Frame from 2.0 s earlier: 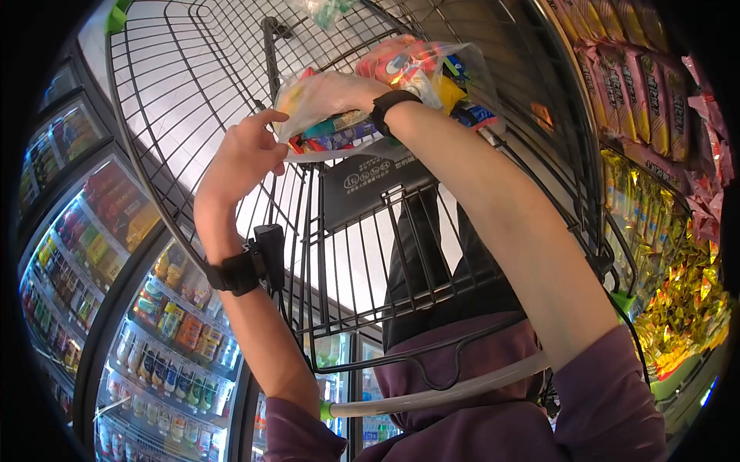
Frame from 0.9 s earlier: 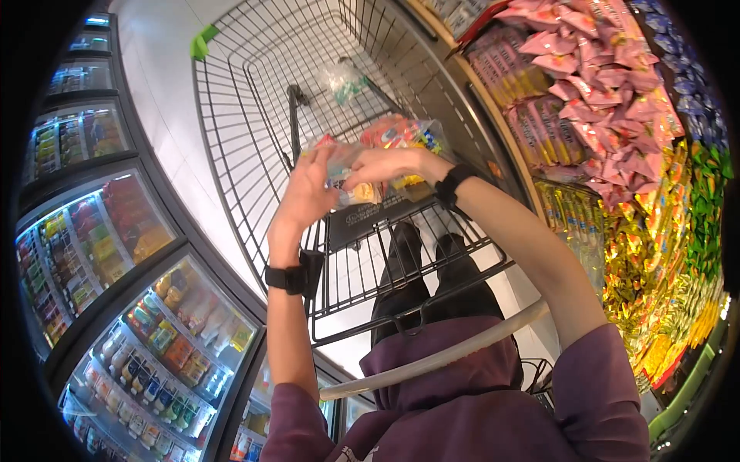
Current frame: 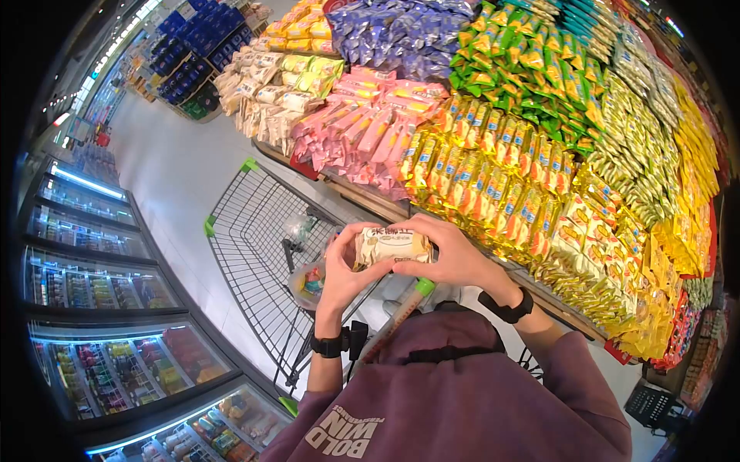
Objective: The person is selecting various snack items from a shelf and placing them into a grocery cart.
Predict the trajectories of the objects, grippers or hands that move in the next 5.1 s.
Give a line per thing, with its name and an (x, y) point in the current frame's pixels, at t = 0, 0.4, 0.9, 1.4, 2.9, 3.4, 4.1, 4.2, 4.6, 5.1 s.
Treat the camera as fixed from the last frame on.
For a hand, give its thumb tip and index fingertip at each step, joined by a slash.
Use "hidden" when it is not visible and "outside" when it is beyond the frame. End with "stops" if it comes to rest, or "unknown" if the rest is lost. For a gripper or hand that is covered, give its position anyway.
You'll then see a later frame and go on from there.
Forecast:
white rice chip packet: (393, 246) (466, 228) (522, 222) (551, 228) (570, 226) (567, 230) (447, 279) (415, 290) (292, 282) hidden
left hand: (393, 264)/(379, 227) (463, 231)/(437, 188) (518, 235)/(505, 208) (544, 242)/(533, 215) (559, 254)/(553, 209) (550, 254)/(544, 212) (464, 301)/(435, 278) (432, 312)/(403, 289) (284, 326)/(281, 320) (300, 293)/(303, 291)
right hand: (398, 271)/(393, 228) (474, 250)/(460, 225) (523, 250)/(519, 219) (564, 232)/(563, 209) (573, 235)/(566, 205) (565, 246)/(568, 201) (443, 302)/(440, 252) (412, 311)/(407, 265) (294, 293)/(294, 268) (306, 288)/(312, 284)

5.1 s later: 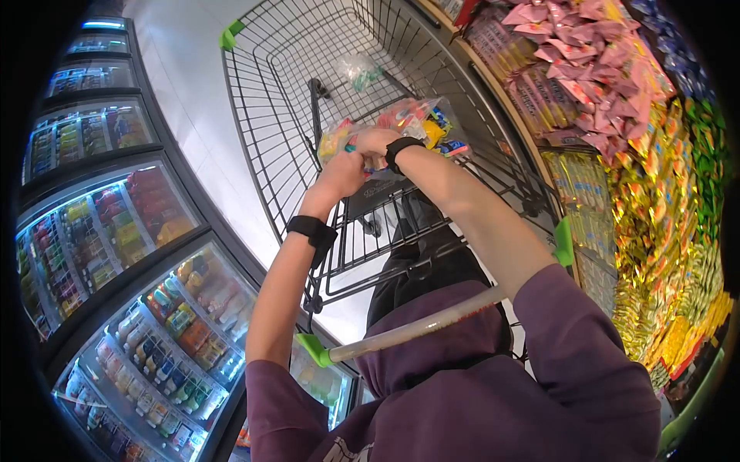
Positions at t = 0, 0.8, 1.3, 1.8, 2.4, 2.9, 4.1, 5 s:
yellow mini bun snack packet: (330, 144) (330, 144) (330, 144) (330, 144) (330, 144) (330, 144) (334, 147) (448, 262)
left hand: (358, 169)/(360, 166) (340, 187)/(343, 189) (338, 190)/(344, 190) (338, 181)/(345, 182) (335, 178)/(338, 180) (326, 172)/(337, 169) (341, 172)/(342, 171) (463, 294)/(447, 248)
right hand: (360, 161)/(368, 156) (351, 174)/(348, 169) (362, 165)/(359, 155) (345, 167)/(353, 159) (339, 156)/(344, 150) (358, 142)/(357, 136) (339, 135)/(342, 133) (467, 243)/(454, 222)

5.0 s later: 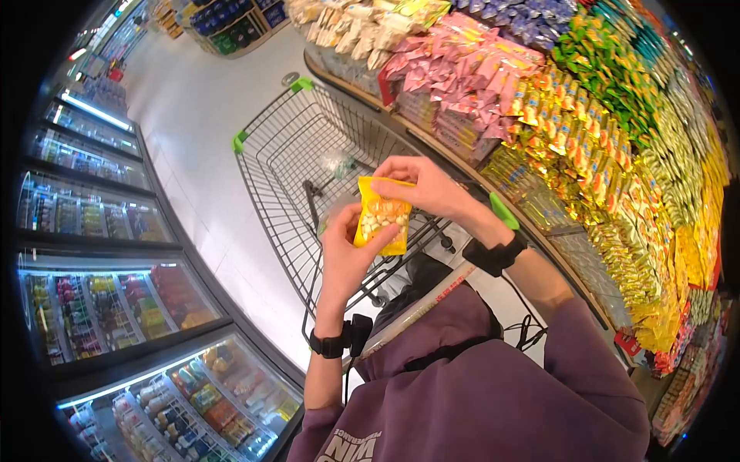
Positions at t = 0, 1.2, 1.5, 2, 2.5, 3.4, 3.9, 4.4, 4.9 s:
yellow mini bun snack packet: (383, 216) (651, 205) (660, 195) (677, 195) (679, 199) (675, 236) (678, 220) (681, 216) (663, 218)
left hand: (395, 228)/(380, 208) (636, 204)/(632, 225) (651, 202)/(643, 221) (672, 206)/(668, 189) (673, 210)/(671, 193) (669, 235)/(676, 219) (673, 227)/(673, 207) (671, 223)/(676, 212) (653, 228)/(652, 205)
right hand: (376, 187)/(375, 189) (669, 190)/(659, 180) (669, 211)/(662, 191) (682, 211)/(678, 192) (684, 217)/(681, 200) (675, 235)/(683, 224) (682, 231)/(687, 217) (682, 233)/(680, 211) (669, 230)/(665, 208)

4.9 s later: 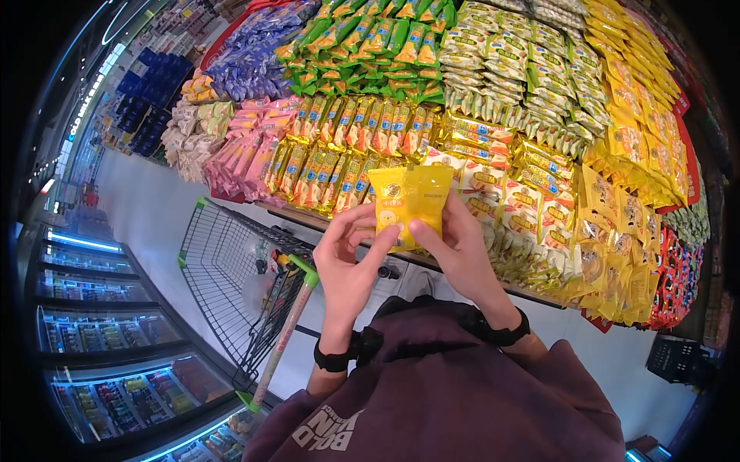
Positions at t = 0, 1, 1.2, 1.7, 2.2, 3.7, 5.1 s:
yellow mini bun snack packet: (410, 206) (426, 321) (451, 336) (526, 323) (598, 301) (568, 297) (562, 306)
wire shopping cart with green corners: (240, 283) (246, 312) (255, 317) (271, 318) (315, 320) (489, 413) (489, 413)
left hand: (394, 232)/(375, 204) (318, 304)/(299, 299) (325, 296)/(318, 306) (340, 305)/(333, 310) (385, 314)/(376, 322) (571, 311)/(562, 285) (549, 315)/(536, 306)
right hand: (415, 222)/(414, 187) (430, 330)/(426, 305) (455, 345)/(452, 320) (531, 332)/(527, 303) (601, 319)/(596, 277) (572, 308)/(571, 277) (573, 310)/(567, 286)

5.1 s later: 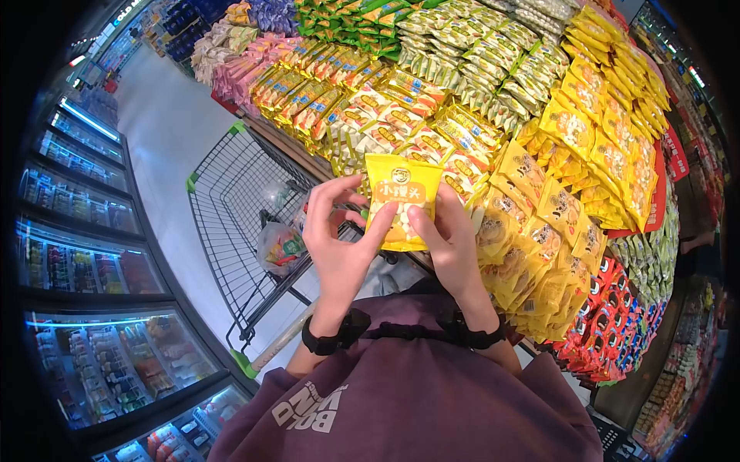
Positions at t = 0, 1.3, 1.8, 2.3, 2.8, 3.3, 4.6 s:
yellow mini bun snack packet: (401, 202) (402, 213) (389, 209) (388, 206) (407, 234) (412, 241) (413, 213)
left hand: (384, 204)/(366, 182) (409, 218)/(392, 192) (376, 208)/(386, 188) (381, 211)/(375, 186) (395, 240)/(392, 220) (393, 245)/(398, 242) (385, 223)/(383, 203)
right hand: (413, 210)/(415, 187) (416, 208)/(420, 189) (384, 243)/(406, 197) (401, 218)/(409, 193) (412, 236)/(416, 216) (416, 242)/(421, 230) (409, 233)/(427, 212)

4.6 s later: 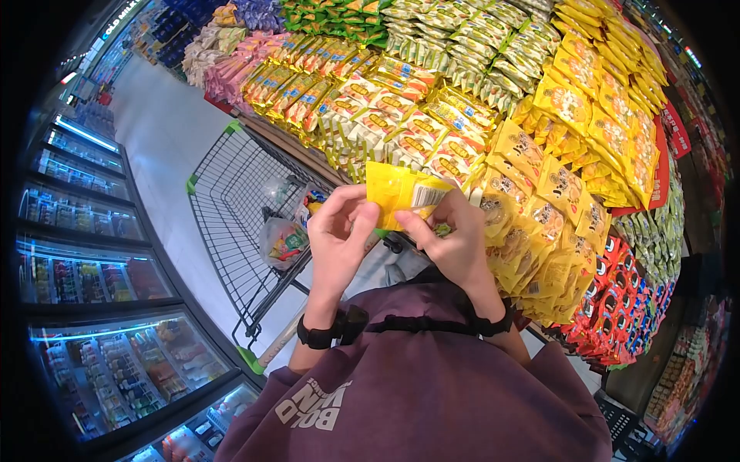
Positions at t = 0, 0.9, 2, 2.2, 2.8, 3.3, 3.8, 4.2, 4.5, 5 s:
yellow mini bun snack packet: (405, 196) (390, 219) (449, 236) (459, 246) (557, 249) (648, 224) (652, 260) (662, 258) (659, 247) (651, 256)
left hand: (375, 207)/(373, 188) (379, 228)/(376, 227) (448, 237)/(440, 212) (460, 249)/(453, 223) (541, 242)/(539, 206) (637, 215)/(630, 187) (641, 223)/(637, 237) (657, 235)/(649, 249) (639, 247)/(623, 274) (650, 262)/(643, 225)
right hand: (402, 217)/(420, 195) (421, 217)/(405, 193) (459, 276)/(475, 226) (459, 285)/(482, 228) (568, 281)/(582, 218) (668, 238)/(662, 242) (671, 263)/(660, 272) (673, 275)/(657, 289) (672, 269)/(658, 284) (668, 278)/(659, 265)

